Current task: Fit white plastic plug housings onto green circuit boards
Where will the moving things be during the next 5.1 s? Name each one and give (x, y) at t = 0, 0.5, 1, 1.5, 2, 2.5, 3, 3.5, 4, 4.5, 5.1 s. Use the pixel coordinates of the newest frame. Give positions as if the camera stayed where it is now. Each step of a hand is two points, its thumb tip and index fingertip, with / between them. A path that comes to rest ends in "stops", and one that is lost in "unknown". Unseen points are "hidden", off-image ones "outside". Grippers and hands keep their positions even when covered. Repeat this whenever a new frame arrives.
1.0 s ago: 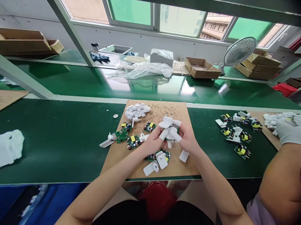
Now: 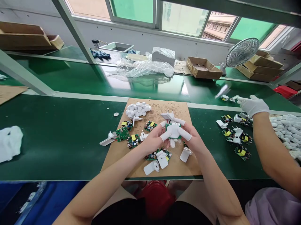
left hand: (175, 132)/(175, 127) (172, 127)/(173, 127) (175, 132)/(171, 138) (175, 129)/(172, 129) (175, 130)/(171, 129) (173, 130)/(174, 124) (173, 129)/(172, 122) (179, 138)/(170, 128) (175, 130)/(173, 124) (174, 131)/(172, 124) (171, 128)/(173, 123)
right hand: (175, 128)/(168, 119) (169, 135)/(165, 120) (170, 129)/(166, 124) (172, 127)/(164, 122) (171, 129)/(166, 120) (173, 127)/(167, 121) (168, 138)/(165, 120) (170, 130)/(166, 121) (168, 134)/(166, 120) (170, 137)/(165, 120) (172, 134)/(166, 122)

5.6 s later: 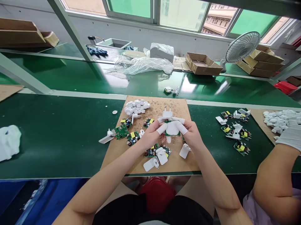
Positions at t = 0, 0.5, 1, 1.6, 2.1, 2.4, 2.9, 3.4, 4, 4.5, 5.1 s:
green circuit board with white plug housing: (171, 125) (164, 123) (161, 118) (161, 118) (164, 121) (163, 122) (163, 123) (165, 125) (164, 125) (168, 127) (169, 128)
left hand: (170, 125)/(172, 120) (168, 120)/(169, 120) (162, 113)/(159, 115) (163, 114)/(163, 109) (169, 123)/(163, 115) (169, 125)/(164, 118) (173, 128)/(166, 118) (167, 123)/(161, 125) (165, 121)/(163, 123) (168, 122)/(164, 125) (170, 127)/(167, 127)
right hand: (174, 123)/(166, 121) (170, 129)/(163, 121) (181, 126)/(174, 121) (182, 125)/(180, 125) (180, 123)/(180, 118) (172, 125)/(170, 122) (171, 128)/(167, 124) (168, 135)/(165, 122) (168, 137)/(163, 128) (167, 135)/(167, 123) (170, 132)/(169, 127)

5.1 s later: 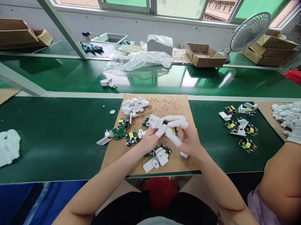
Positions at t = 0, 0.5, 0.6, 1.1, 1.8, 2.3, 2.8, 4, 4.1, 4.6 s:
green circuit board with white plug housing: (167, 128) (165, 131) (165, 131) (164, 134) (148, 140) (140, 132) (168, 93) (147, 86) stops
green circuit board with white plug housing: (184, 154) (184, 154) (184, 154) (184, 154) (184, 154) (184, 154) (184, 154) (156, 115) (156, 112) (159, 116)
left hand: (169, 126)/(165, 126) (166, 124)/(162, 124) (164, 122)/(161, 125) (167, 123)/(164, 125) (167, 121)/(165, 120) (155, 109)/(163, 115) (148, 104)/(155, 110) (160, 117)/(158, 109) (162, 122)/(159, 109) (158, 115)/(159, 109)
right hand: (169, 132)/(167, 128) (162, 139)/(160, 126) (164, 138)/(162, 127) (165, 137)/(164, 122) (166, 136)/(161, 126) (163, 122)/(161, 106) (171, 92)/(173, 90) (181, 121)/(178, 118) (183, 123)/(178, 122) (180, 124)/(178, 124)

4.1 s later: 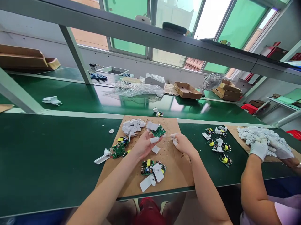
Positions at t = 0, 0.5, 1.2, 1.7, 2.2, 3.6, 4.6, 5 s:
green circuit board with white plug housing: (158, 130) (158, 134) (161, 138) (161, 140) (163, 138) (164, 139) (165, 140) (166, 141)
left hand: (161, 138)/(157, 129) (156, 134)/(157, 129) (163, 137)/(163, 135) (165, 140)/(164, 138) (167, 141)/(163, 138) (167, 141)/(163, 137) (169, 143)/(164, 137) (168, 141)/(165, 137)
right hand: (175, 142)/(171, 141) (172, 143)/(170, 143) (164, 141)/(165, 140) (161, 142)/(161, 136) (164, 139)/(159, 137) (165, 136)/(159, 135) (163, 140)/(159, 137) (166, 136)/(159, 137)

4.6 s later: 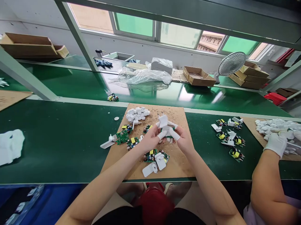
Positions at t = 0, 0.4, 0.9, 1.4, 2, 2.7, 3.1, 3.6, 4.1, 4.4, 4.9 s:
right hand: (166, 130)/(162, 127) (169, 126)/(162, 126) (168, 127)/(161, 128) (168, 126)/(161, 129) (164, 132)/(163, 123) (163, 136)/(162, 123) (167, 130)/(162, 124) (170, 128)/(162, 123) (165, 128)/(160, 126) (167, 127)/(161, 127) (162, 133)/(159, 124)

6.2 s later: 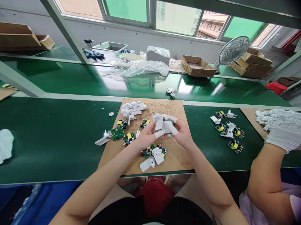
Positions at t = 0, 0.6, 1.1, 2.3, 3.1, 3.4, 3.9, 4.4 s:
green circuit board with white plug housing: (165, 126) (165, 125) (163, 124) (165, 126) (164, 124) (159, 121) (153, 115) (157, 121)
left hand: (168, 133)/(166, 121) (166, 131)/(166, 118) (164, 126)/(165, 118) (167, 131)/(168, 122) (166, 123)/(162, 115) (162, 119)/(162, 119) (148, 107)/(153, 109) (162, 121)/(162, 115)
right hand: (164, 124)/(161, 118) (166, 122)/(160, 119) (162, 133)/(159, 117) (164, 123)/(160, 120) (164, 122)/(160, 119) (162, 130)/(158, 120) (176, 127)/(172, 125) (164, 129)/(162, 124)

